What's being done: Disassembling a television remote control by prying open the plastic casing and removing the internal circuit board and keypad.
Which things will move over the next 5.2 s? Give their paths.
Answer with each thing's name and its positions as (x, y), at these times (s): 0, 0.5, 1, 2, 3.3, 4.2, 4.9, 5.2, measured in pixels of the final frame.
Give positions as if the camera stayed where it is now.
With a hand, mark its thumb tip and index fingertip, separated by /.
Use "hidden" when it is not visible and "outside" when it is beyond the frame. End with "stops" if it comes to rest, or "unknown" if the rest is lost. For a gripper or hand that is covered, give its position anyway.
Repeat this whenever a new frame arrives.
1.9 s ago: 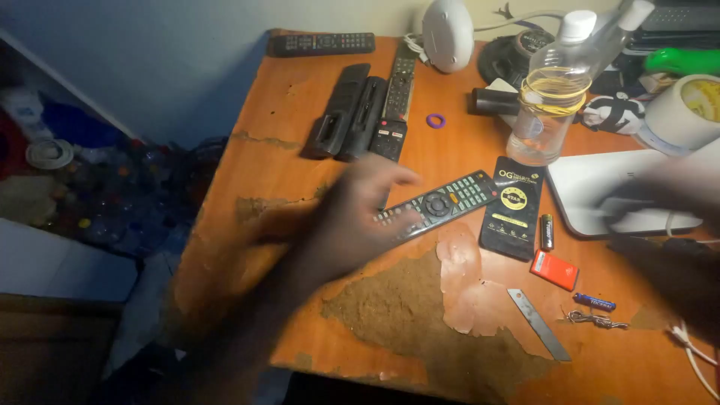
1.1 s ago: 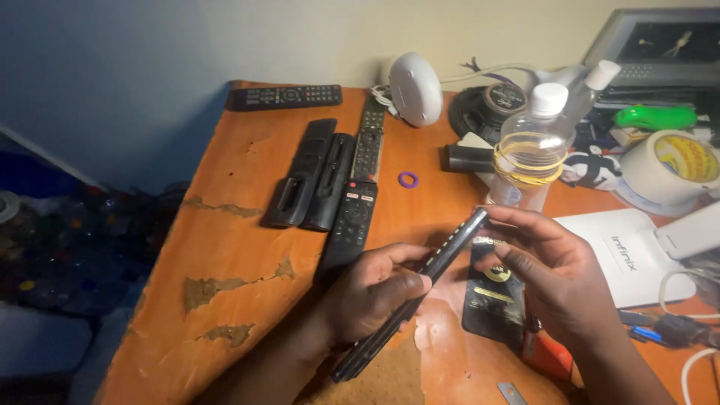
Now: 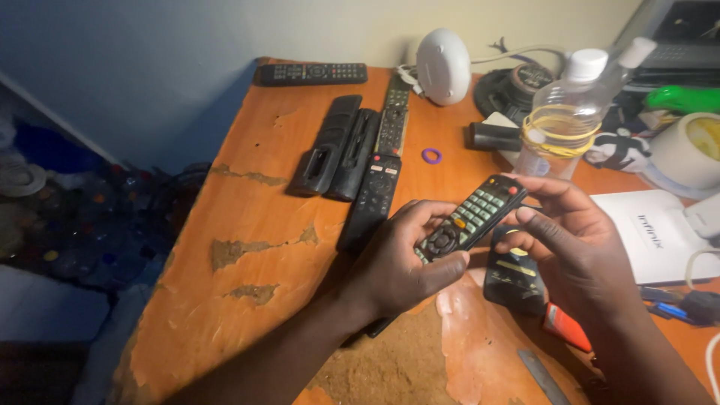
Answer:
black TV remote with pale green buttons: (436, 247) (441, 248) (445, 265) (429, 286) (427, 284) (436, 282) stops
flat metal utility blade: (544, 378) (544, 378) (544, 378) (536, 371) (506, 269) (493, 276) stops
left hand: (460, 256)/(462, 211) (463, 263)/(469, 214) (475, 276)/(464, 228) (475, 263)/(471, 230) (467, 261)/(452, 241) (476, 265)/(476, 238) (475, 265)/(479, 235) (474, 267)/(475, 242)
right hand: (519, 215)/(515, 186) (531, 211)/(520, 191) (529, 211)/(524, 205) (528, 388)/outside (505, 227)/(502, 249) (497, 227)/(499, 253) stops

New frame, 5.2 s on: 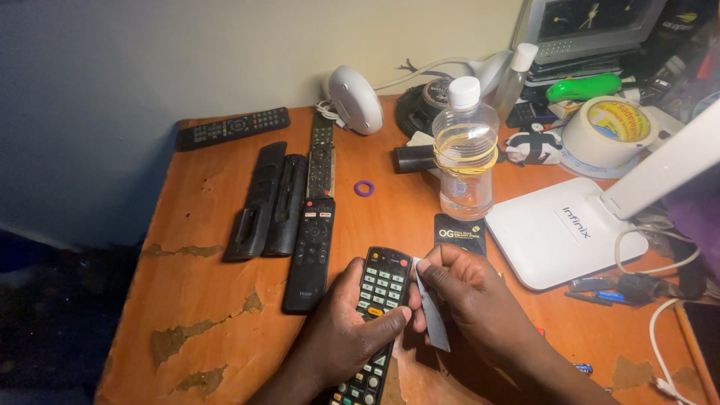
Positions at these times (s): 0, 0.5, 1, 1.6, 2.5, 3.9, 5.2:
black TV remote with pale green buttons: (371, 335) (375, 340) (373, 351) (353, 346) (350, 365) (336, 320) (290, 254)
flat metal utility blade: (432, 306) (431, 312) (440, 318) (446, 311) (432, 289) (438, 300) (431, 300)
left hand: (401, 311)/(400, 282) (412, 322)/(403, 295) (403, 330)/(395, 297) (388, 318)/(399, 281) (394, 310)/(397, 313) (326, 249)/(374, 258) (341, 268)/(326, 264)
right hand: (417, 260)/(424, 285) (414, 266)/(424, 292) (418, 272)/(427, 295) (420, 267)/(428, 285) (410, 286)/(396, 265) (423, 271)/(406, 282) (417, 289)/(403, 283)

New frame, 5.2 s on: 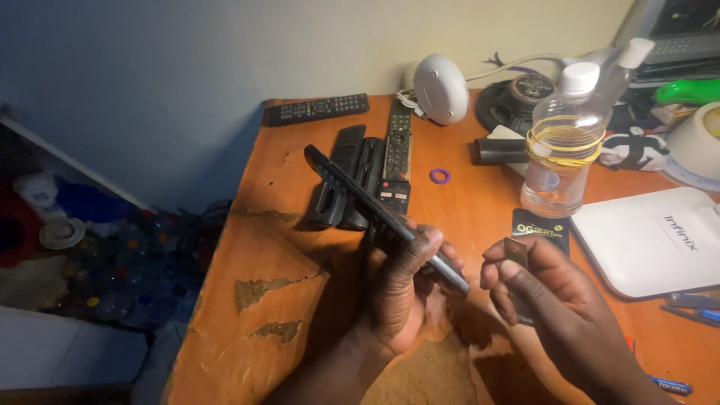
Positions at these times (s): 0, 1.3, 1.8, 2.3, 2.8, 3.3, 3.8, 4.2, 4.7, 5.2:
black TV remote with pale green buttons: (385, 217) (379, 218) (380, 223) (379, 230) (379, 233) (373, 216) (361, 207) (362, 210) (364, 210) (367, 214)
flat metal utility blade: (520, 281) (468, 287) (471, 285) (477, 288) (482, 290) (488, 293) (484, 259) (505, 287) (504, 293) (505, 295)
left hand: (436, 235)/(416, 232) (418, 224)/(410, 227) (416, 224)/(409, 232) (427, 234)/(418, 242) (426, 236)/(415, 239) (423, 231)/(407, 233) (418, 224)/(407, 225) (423, 227)/(403, 229) stops
right hand: (506, 269)/(489, 263) (472, 299)/(466, 297) (474, 298)/(467, 295) (477, 296)/(488, 310) (475, 298)/(491, 319) (461, 286)/(485, 321) (505, 250)/(457, 270) (482, 283)/(485, 288) (478, 289)/(481, 288) (476, 291)/(477, 289)

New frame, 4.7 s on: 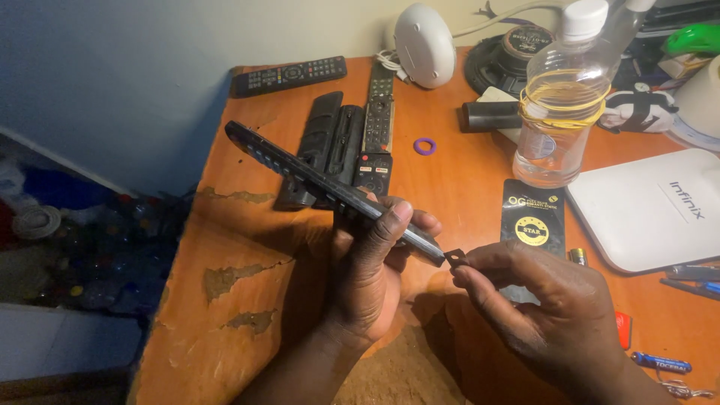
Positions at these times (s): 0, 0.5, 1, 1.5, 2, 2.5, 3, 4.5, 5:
black TV remote with pale green buttons: (334, 191) (338, 195) (337, 195) (339, 174) (411, 196) (429, 213) (441, 220) (449, 221) (450, 222)
flat metal utility blade: (493, 279) (494, 282) (492, 280) (485, 233) (471, 232) (474, 234) (473, 255) hidden hidden
left hand: (404, 210)/(386, 210) (405, 210)/(389, 210) (411, 212)/(402, 218) (422, 216)/(399, 209) (440, 233)/(430, 211) (444, 249)/(446, 225) (472, 272)/(448, 240) (476, 277)/(451, 236) (475, 278)/(450, 237)
right hand: (464, 276)/(468, 274) (462, 278)/(464, 275) (460, 276)/(463, 278) (483, 254)/(485, 263) (484, 250)/(471, 241) (484, 244)/(489, 260) (478, 255)/(473, 288) (476, 255)/(484, 275) (474, 245)/(475, 282)

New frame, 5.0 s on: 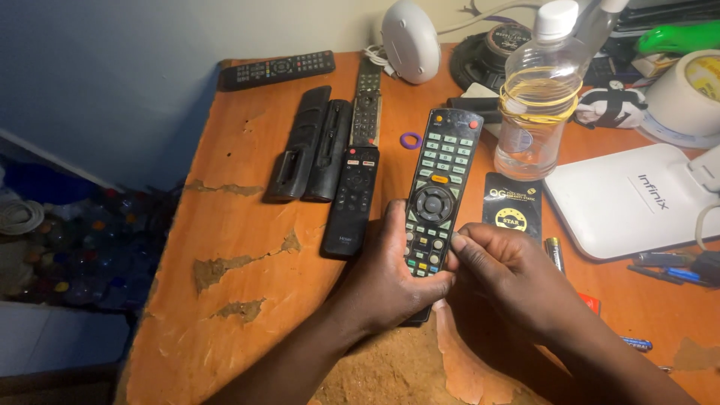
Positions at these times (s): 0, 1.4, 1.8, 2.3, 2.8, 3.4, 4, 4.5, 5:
black TV remote with pale green buttons: (432, 216) (418, 205) (418, 205) (420, 202) (415, 203) (417, 201) (416, 203) (417, 200) (409, 201)
flat metal utility blade: hidden (472, 259) (474, 267) (457, 234) (453, 237) (455, 238) (470, 278) (468, 275) (458, 230)
left hand: (455, 270)/(432, 231) (444, 261)/(420, 217) (444, 261)/(421, 220) (457, 257)/(426, 217) (457, 258)/(428, 215) (459, 259)/(434, 208) (455, 265)/(432, 215) (450, 274)/(434, 225) (427, 268)/(423, 219)
right hand: (456, 239)/(456, 274) (459, 241)/(455, 243) (457, 238)/(456, 248) (455, 234)/(466, 248) (452, 236)/(461, 249) (454, 239)/(463, 254) (452, 240)/(467, 257) (449, 244)/(464, 258) (456, 240)/(460, 244)

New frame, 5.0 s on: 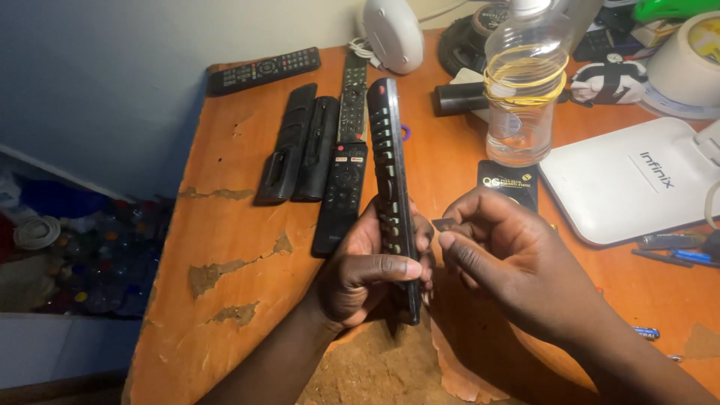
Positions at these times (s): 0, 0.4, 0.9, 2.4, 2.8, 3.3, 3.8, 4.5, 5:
black TV remote with pale green buttons: (395, 200) (387, 197) (388, 194) (375, 185) (371, 182) (370, 184) (394, 190) (406, 197) (411, 206)
flat metal utility blade: (448, 227) (479, 260) (460, 266) (445, 251) (439, 248) (442, 239) (435, 240) (435, 236) hidden
left hand: (415, 269)/(412, 218) (414, 264)/(408, 229) (414, 265)/(407, 225) (406, 254)/(401, 220) (403, 250)/(396, 211) (404, 248)/(396, 212) (418, 257)/(408, 207) (427, 258)/(418, 217) (432, 262)/(412, 230)
right hand: (445, 238)/(450, 242) (456, 235)/(430, 254) (443, 238)/(423, 247) (445, 244)/(415, 250) (437, 260)/(422, 229) (437, 249)/(429, 236) (443, 242)/(444, 257) (443, 240)/(450, 259) (438, 238)/(447, 273)

